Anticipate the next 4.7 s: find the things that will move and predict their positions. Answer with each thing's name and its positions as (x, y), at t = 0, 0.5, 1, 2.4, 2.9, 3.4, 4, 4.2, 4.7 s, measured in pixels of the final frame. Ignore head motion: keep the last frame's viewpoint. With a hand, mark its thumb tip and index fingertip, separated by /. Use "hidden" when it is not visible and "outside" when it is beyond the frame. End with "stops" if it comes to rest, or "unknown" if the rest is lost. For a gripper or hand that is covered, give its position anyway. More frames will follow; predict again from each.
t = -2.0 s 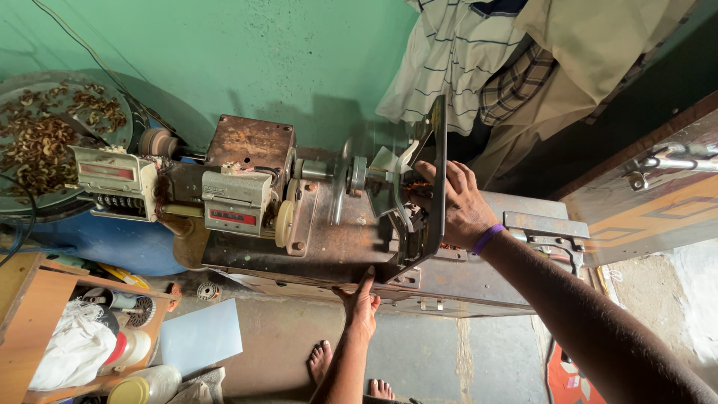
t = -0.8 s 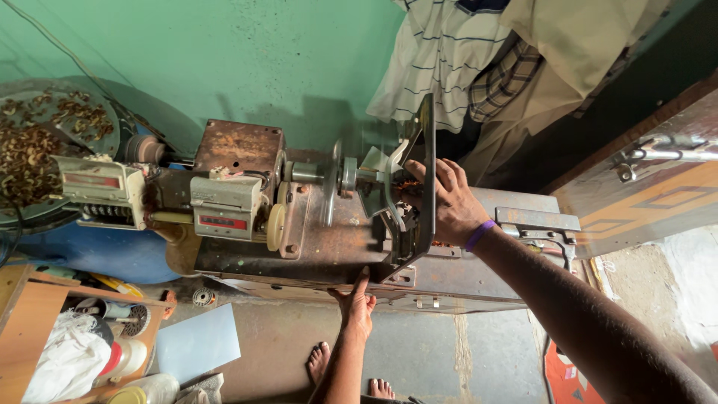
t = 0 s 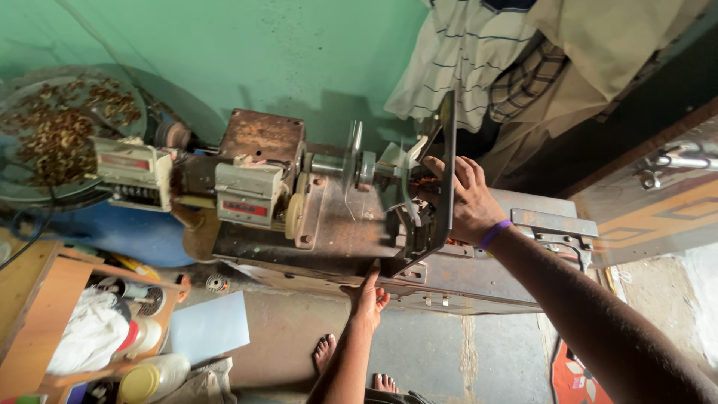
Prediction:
copper-wound fan stator: (427, 183) (423, 187) (428, 188) (431, 187) (426, 183) (421, 185) (454, 181) stops
bent metal lever handle: (581, 260) (581, 260) (581, 260) (581, 260) (581, 260) (581, 260) (581, 260) (593, 265) (610, 278)
left hand: (377, 267)/(341, 289) (338, 269)/(334, 274) (71, 258)/(30, 254) (200, 150)/(207, 149) (84, 141)/(89, 131) (130, 180)/(114, 163) (408, 223)/(406, 226) (410, 227)/(423, 213) (390, 234)/(387, 224)
right hand: (427, 216)/(416, 192) (425, 220)/(414, 197) (428, 221)/(414, 199) (423, 207)/(417, 178) (426, 212)/(417, 188) (422, 213)/(412, 189) (587, 277)/(593, 263) (570, 301)/(597, 296) (591, 297)/(591, 316)

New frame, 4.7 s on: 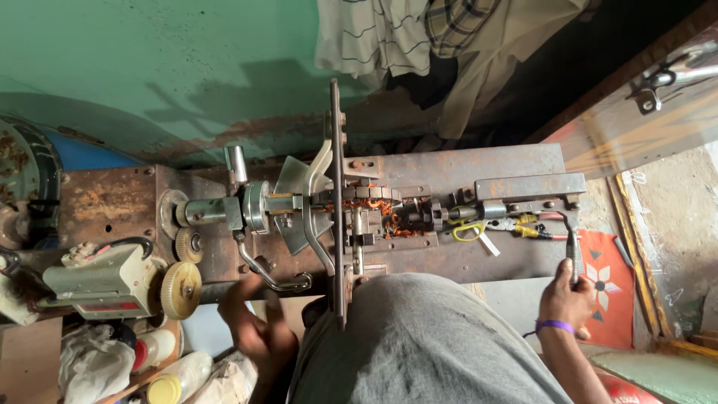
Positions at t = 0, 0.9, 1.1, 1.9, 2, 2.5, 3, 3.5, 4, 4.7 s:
copper-wound fan stator: (361, 198) (361, 198) (361, 198) (361, 198) (361, 198) (361, 198) (361, 198) (361, 198) (342, 203) (328, 197)
bent metal lever handle: (573, 254) (590, 231) (585, 235) (588, 236) (585, 234) (586, 238) (577, 237) hidden hidden hidden
left hand: (277, 287)/(272, 273) (335, 220)/(332, 209) (336, 222)/(332, 214) (338, 230)/(339, 220) (341, 234)/(341, 218) (336, 230)/(343, 212) (342, 228)/(345, 218) (334, 232)/(335, 212) (353, 235)/(343, 213) (275, 322)/(272, 305)
right hand: (562, 259)/(566, 277) (584, 233)/(603, 242) (579, 237)/(600, 251) (582, 239)/(603, 250) (580, 239)/(601, 252) (581, 243)/(600, 259) (573, 249)/(586, 272) (469, 256)/(497, 222) (341, 241)/(312, 216) (322, 222)/(308, 181)

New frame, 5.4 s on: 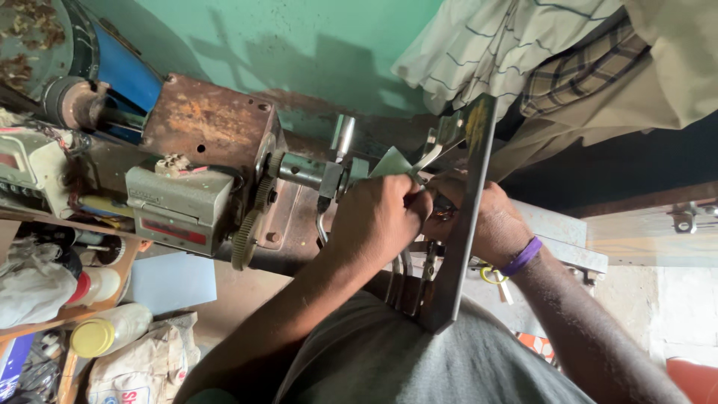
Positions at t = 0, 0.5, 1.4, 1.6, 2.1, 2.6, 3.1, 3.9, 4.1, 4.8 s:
small white insulation strip: (416, 180) (387, 206) (382, 221) (389, 219) (391, 208) (393, 197) (395, 195) stops
left hand: (431, 195)/(412, 197) (377, 209)/(370, 226) (386, 225)/(386, 248) (391, 225)/(390, 246) (394, 207)/(382, 231) (391, 211)/(381, 204) (391, 205)/(389, 195) (319, 308)/(321, 293) (333, 236)/(331, 222) (298, 298)/(294, 322)
right hand: (427, 225)/(426, 187) (420, 224)/(422, 182) (418, 238)/(424, 206) (418, 245)/(418, 217) (421, 247)/(419, 222) (417, 250)/(416, 219) (420, 251)/(415, 218) (422, 228)/(423, 192) (424, 225)/(426, 188) (422, 225)/(425, 186)

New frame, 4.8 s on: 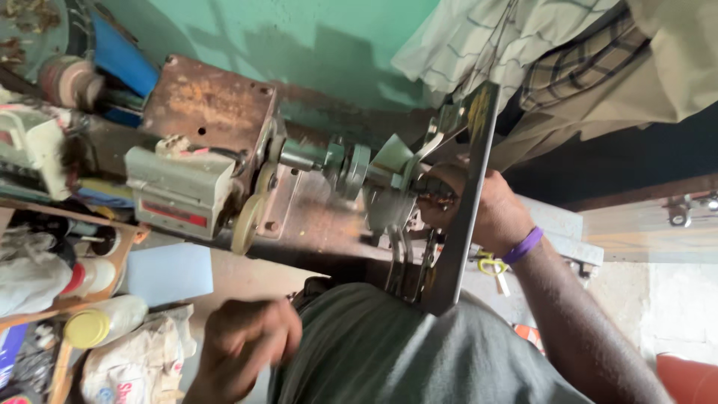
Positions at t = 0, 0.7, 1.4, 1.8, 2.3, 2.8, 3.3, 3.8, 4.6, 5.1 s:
copper-wound fan stator: (439, 193) (443, 197) (447, 196) (448, 197) (453, 202) (448, 198) stops
left hand: (299, 286)/(296, 309) (397, 250)/(402, 231) (405, 256)/(411, 240) (403, 267)/(415, 249) (401, 263)/(419, 258) (405, 255)/(410, 230) (365, 284)/(366, 275) (352, 269)/(362, 256) (332, 275)/(347, 278) (355, 264)/(370, 262)
right hand: (421, 214)/(425, 177) (485, 236)/(485, 227) (402, 233)/(418, 214) (405, 230)/(417, 217) (402, 239)/(418, 215) (417, 227)/(423, 221) (460, 230)/(458, 225) (448, 225)/(434, 226) (308, 285)/(308, 268) (300, 191)/(305, 194)

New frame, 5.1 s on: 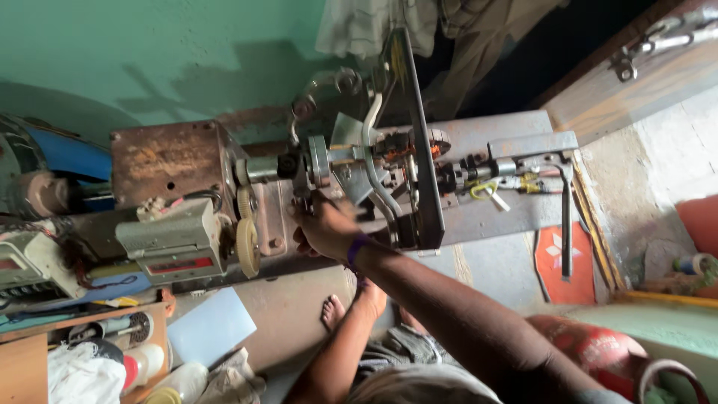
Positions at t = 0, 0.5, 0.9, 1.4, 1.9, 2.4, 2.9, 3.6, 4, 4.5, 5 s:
copper-wound fan stator: (413, 145) (413, 145) (413, 145) (414, 156) (412, 160) stops
left hand: (373, 256)/(386, 249) (374, 260)/(374, 257) (378, 258)/(371, 257) (376, 258)/(373, 253) (378, 261)/(344, 277) stops
right hand: (292, 208)/(298, 209) (379, 336)/(397, 287) (433, 125)/(428, 119) (391, 149)/(385, 148) (390, 150)/(383, 144) (392, 152)/(385, 147) stops

